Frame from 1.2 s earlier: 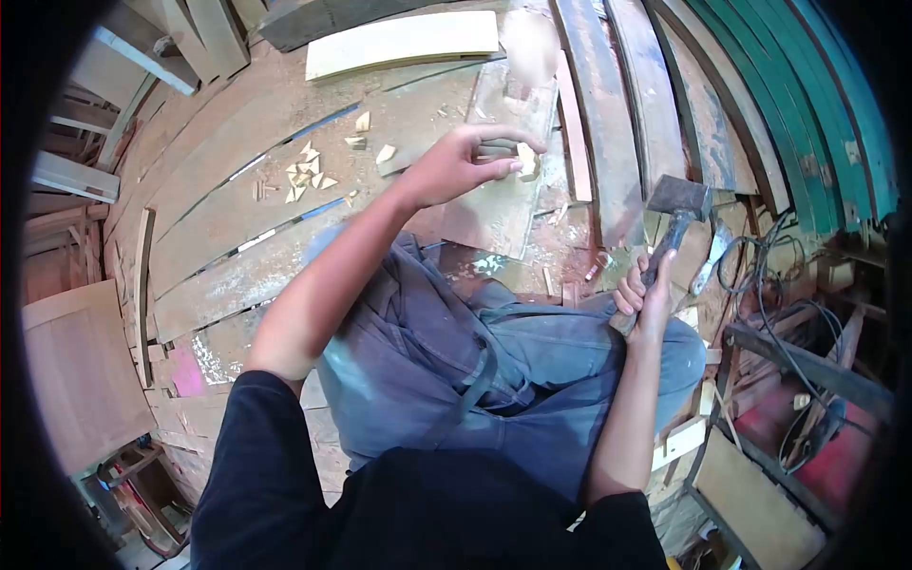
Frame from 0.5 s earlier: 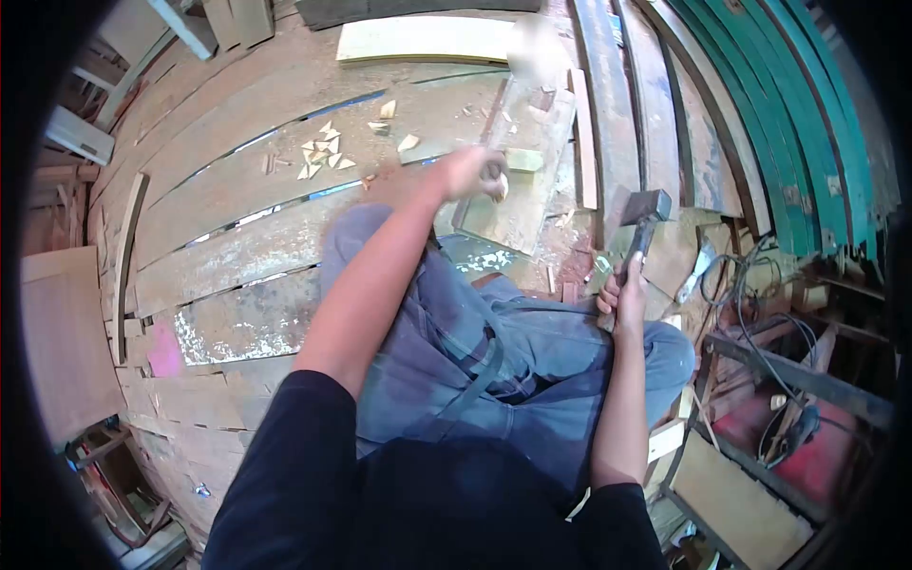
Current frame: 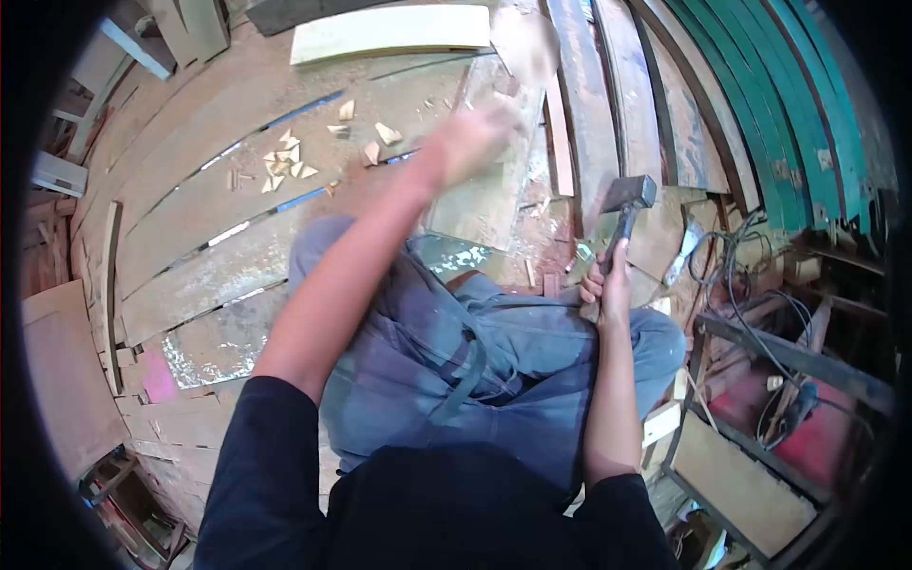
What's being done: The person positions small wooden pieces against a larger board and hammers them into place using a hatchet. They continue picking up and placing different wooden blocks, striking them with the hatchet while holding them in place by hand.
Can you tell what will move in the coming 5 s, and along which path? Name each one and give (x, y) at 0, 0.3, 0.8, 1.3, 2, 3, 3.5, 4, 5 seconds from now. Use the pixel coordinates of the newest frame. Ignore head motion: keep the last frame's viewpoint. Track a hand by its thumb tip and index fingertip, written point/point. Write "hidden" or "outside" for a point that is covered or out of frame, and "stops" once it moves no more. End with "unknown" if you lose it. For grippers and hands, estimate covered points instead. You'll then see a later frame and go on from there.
hatchet: (623, 231) (634, 243) (643, 242) (645, 245) (648, 248) (635, 236) (525, 187) (550, 143) (518, 185)
thin wood sliver: hidden hidden (554, 223) (554, 223) (554, 213) (376, 111) stops
left hand: (498, 139)/(513, 127) (549, 215)/(547, 210) (548, 212)/(560, 203) (548, 225)/(552, 219) (558, 219)/(558, 218) (458, 138)/(463, 108) (470, 150)/(470, 136) (470, 153)/(472, 141) (491, 159)/(490, 144)
right hand: (627, 240)/(604, 261) (644, 247)/(615, 262) (651, 245)/(624, 258) (655, 244)/(626, 257) (657, 245)/(630, 261) (588, 255)/(581, 279) (507, 222)/(521, 246) (515, 183)/(512, 203) (497, 222)/(512, 241)

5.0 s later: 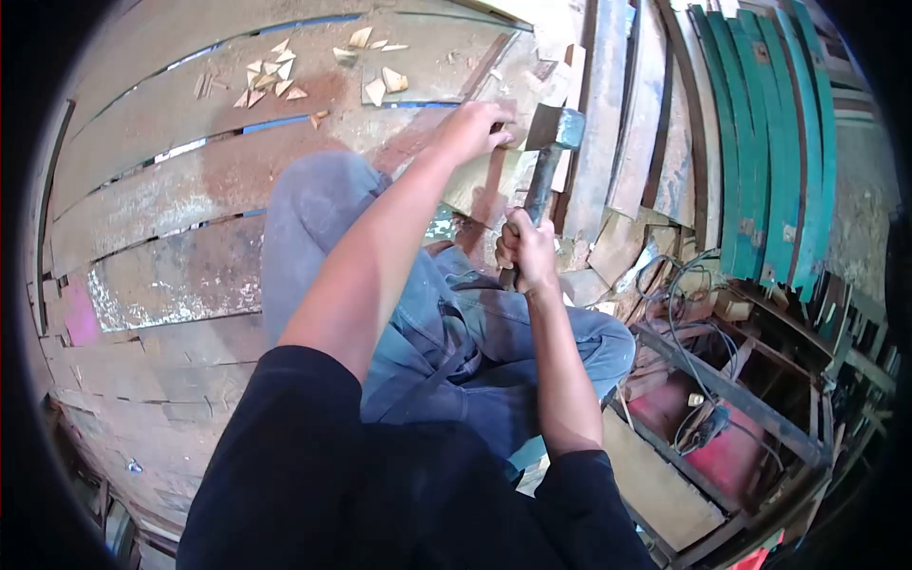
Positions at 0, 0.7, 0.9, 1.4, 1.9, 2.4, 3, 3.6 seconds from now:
hatchet: (542, 178) (700, 207) (545, 186) (542, 192) (552, 199) (545, 179) (672, 156) (536, 177)
left hand: (511, 139)/(513, 124) (508, 135)/(506, 121) (511, 133)/(514, 120) (510, 141)/(517, 132) (509, 137)/(516, 126) (490, 118)/(493, 108) stops
right hand: (509, 208)/(520, 231) (628, 201)/(617, 219) (516, 218)/(529, 242) (509, 224)/(519, 250) (526, 215)/(533, 242) (515, 211)/(529, 238) (601, 172)/(601, 203) (508, 194)/(514, 219)

